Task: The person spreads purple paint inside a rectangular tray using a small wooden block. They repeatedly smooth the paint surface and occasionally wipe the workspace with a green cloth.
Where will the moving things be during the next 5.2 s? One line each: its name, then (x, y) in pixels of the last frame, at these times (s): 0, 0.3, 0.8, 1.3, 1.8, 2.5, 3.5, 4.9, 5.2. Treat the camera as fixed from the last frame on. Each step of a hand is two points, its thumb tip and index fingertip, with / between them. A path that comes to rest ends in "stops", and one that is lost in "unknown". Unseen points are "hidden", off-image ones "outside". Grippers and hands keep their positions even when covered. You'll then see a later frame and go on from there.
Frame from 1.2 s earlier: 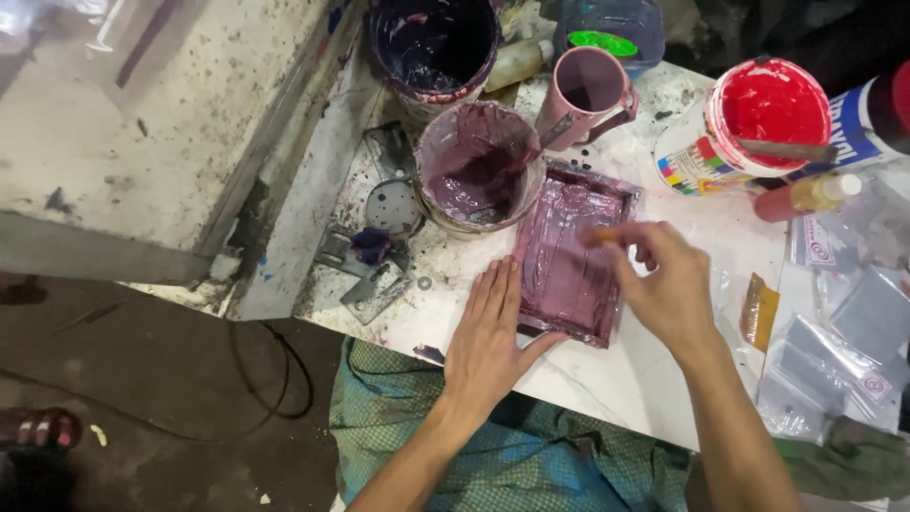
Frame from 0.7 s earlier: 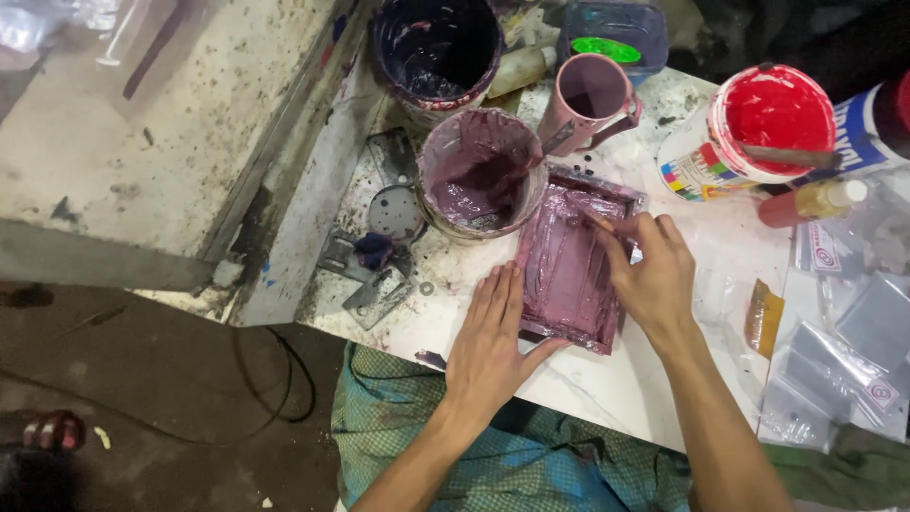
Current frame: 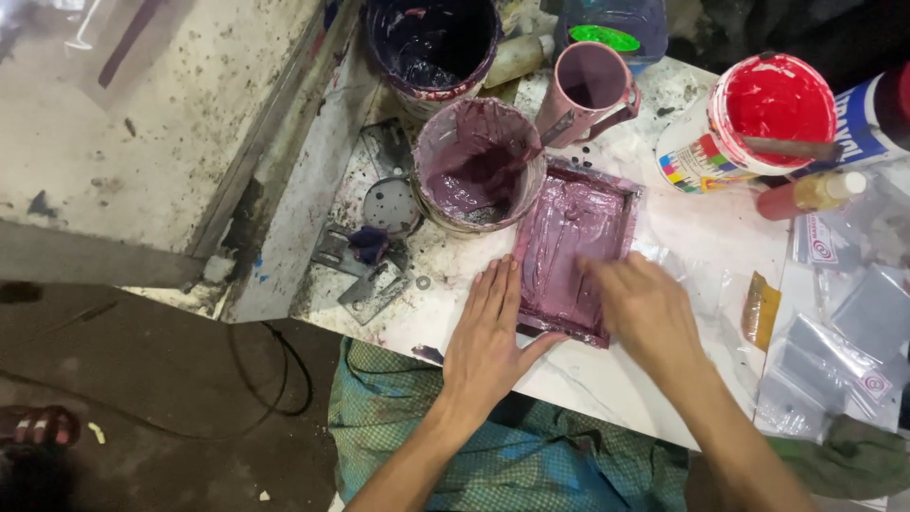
small paint-stained wooden block squeegee: (587, 269) (603, 231) (600, 215) (540, 285) (555, 260) (591, 214) (597, 216) (619, 187) (619, 187)
right hand: (602, 274)/(590, 269) (604, 245)/(609, 235) (605, 227)/(607, 221) (557, 290)/(546, 285) (574, 266)/(561, 257) (603, 223)/(601, 214) (605, 222)/(621, 217) (649, 191)/(667, 162) (665, 280)/(667, 264)

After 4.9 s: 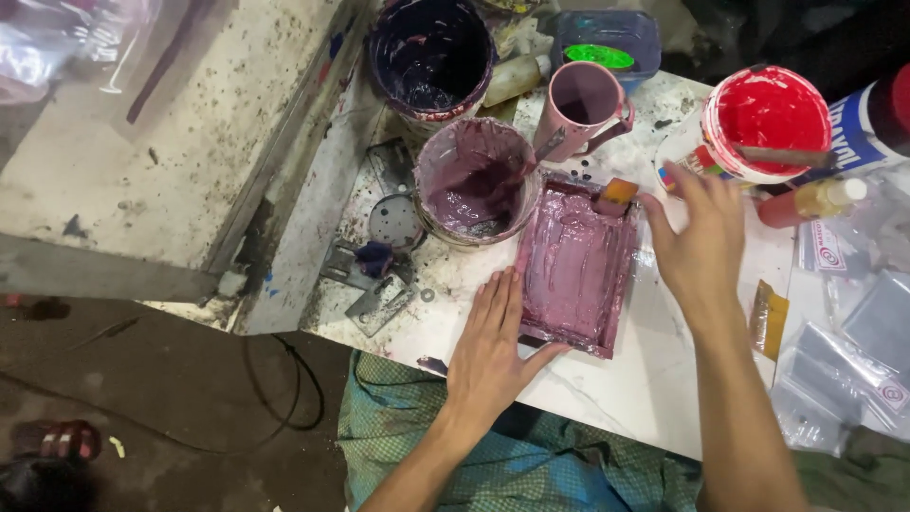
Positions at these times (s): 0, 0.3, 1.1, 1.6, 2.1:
rectangular tray-like frame with purple paint: (576, 266) (576, 266) (569, 272) (572, 261) (675, 343)
small paint-stained wooden block squeegee: (616, 196) (616, 196) (616, 196) (612, 182) (739, 263)
left hand: (570, 350)/(518, 273) (568, 358)/(518, 275) (530, 344)/(526, 325) (531, 348)/(522, 333) (630, 428)/(618, 399)
right hand: (644, 202)/(661, 173) (663, 289)/(665, 274) (642, 309)/(676, 261) (654, 310)/(676, 259) (803, 408)/(769, 366)

